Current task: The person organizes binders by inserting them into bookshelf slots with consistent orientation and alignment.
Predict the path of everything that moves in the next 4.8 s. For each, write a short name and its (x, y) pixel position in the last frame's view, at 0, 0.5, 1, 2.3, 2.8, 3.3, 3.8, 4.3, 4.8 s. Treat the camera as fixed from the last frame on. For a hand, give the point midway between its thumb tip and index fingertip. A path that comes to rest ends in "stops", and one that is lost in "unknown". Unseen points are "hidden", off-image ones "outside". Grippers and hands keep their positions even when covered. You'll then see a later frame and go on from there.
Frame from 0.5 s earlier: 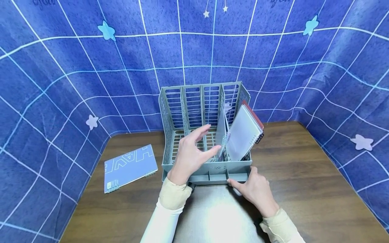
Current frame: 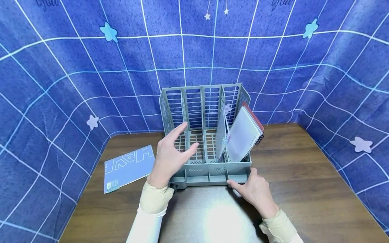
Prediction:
blue spiral notebook with white lettering: (129, 169) (129, 169) (129, 169) (128, 166) (126, 165) (123, 164) (120, 148) (123, 150) (121, 142)
left hand: (189, 133) (154, 136) (141, 147) (149, 169) (147, 166) (138, 159) (116, 147) (100, 144) (93, 142)

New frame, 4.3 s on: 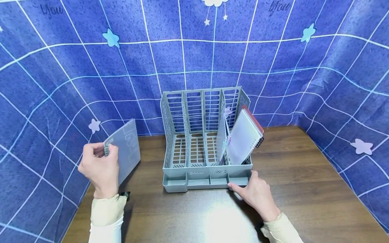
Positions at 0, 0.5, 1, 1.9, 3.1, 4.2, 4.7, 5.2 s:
blue spiral notebook with white lettering: (125, 152) (123, 144) (137, 136) (179, 127) (210, 124) (220, 135) (222, 138) (224, 140)
left hand: (101, 146) (95, 145) (106, 142) (153, 131) (197, 127) (210, 134) (217, 136) (220, 137)

